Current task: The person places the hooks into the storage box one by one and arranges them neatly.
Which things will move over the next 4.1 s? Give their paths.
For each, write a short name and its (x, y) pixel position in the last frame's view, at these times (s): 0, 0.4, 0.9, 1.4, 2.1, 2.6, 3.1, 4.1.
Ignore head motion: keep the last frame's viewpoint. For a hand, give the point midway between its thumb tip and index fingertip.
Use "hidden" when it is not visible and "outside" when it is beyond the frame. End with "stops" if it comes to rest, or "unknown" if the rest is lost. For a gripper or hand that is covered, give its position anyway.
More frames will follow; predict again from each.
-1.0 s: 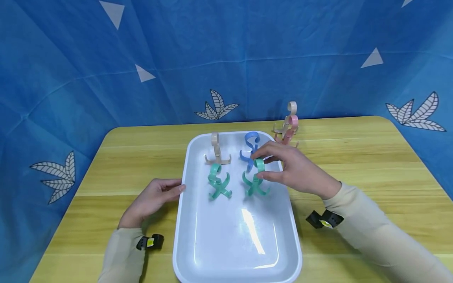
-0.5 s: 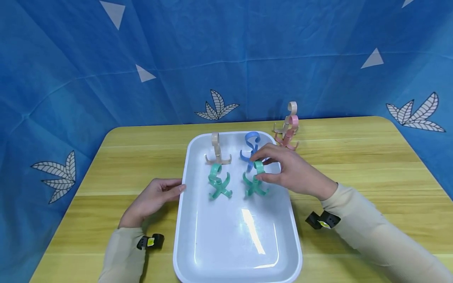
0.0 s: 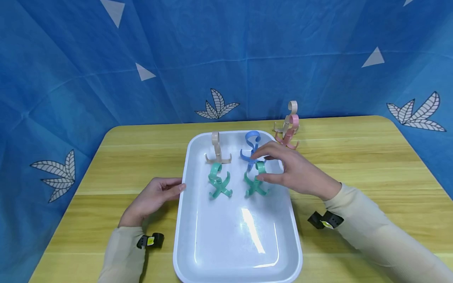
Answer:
pink plastic hook: (290, 134) (290, 134) (290, 134) (290, 134) (290, 134) (288, 135) (288, 135) (299, 143)
right hand: (256, 168) (268, 159) (290, 134) (297, 122) (296, 118) (292, 121) (293, 120) (302, 126)

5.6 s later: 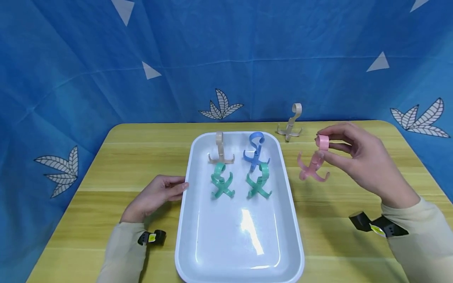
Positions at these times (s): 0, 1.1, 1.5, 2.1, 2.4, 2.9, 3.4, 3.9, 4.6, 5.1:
pink plastic hook: (316, 160) (311, 177) (302, 185) (280, 200) (273, 203) (253, 211) (238, 216) (227, 216) (224, 219) (224, 219)
right hand: (318, 144) (314, 167) (304, 176) (280, 194) (272, 197) (254, 202) (235, 211) (221, 212) (238, 190) (272, 154)

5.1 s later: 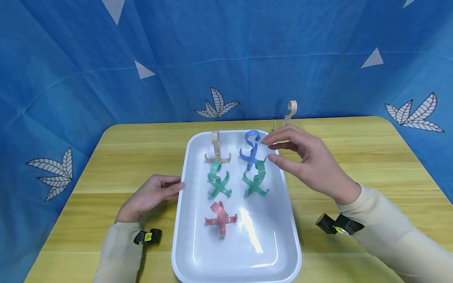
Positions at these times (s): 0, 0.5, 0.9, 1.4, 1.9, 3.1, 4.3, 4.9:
beige plastic hook: (287, 119) (287, 119) (287, 119) (287, 119) (286, 121) (287, 120) (297, 127) (302, 130)
right hand: (268, 152) (284, 133) (294, 121) (292, 113) (295, 107) (291, 103) (298, 109) (305, 111)

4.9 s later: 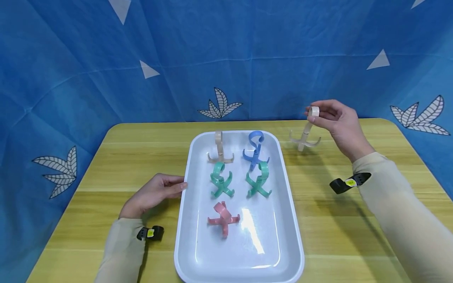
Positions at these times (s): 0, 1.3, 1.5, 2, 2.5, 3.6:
beige plastic hook: (306, 131) (314, 152) (314, 156) (308, 178) (301, 191) (264, 217)
right hand: (310, 112) (322, 133) (322, 139) (315, 163) (308, 179) (264, 208)

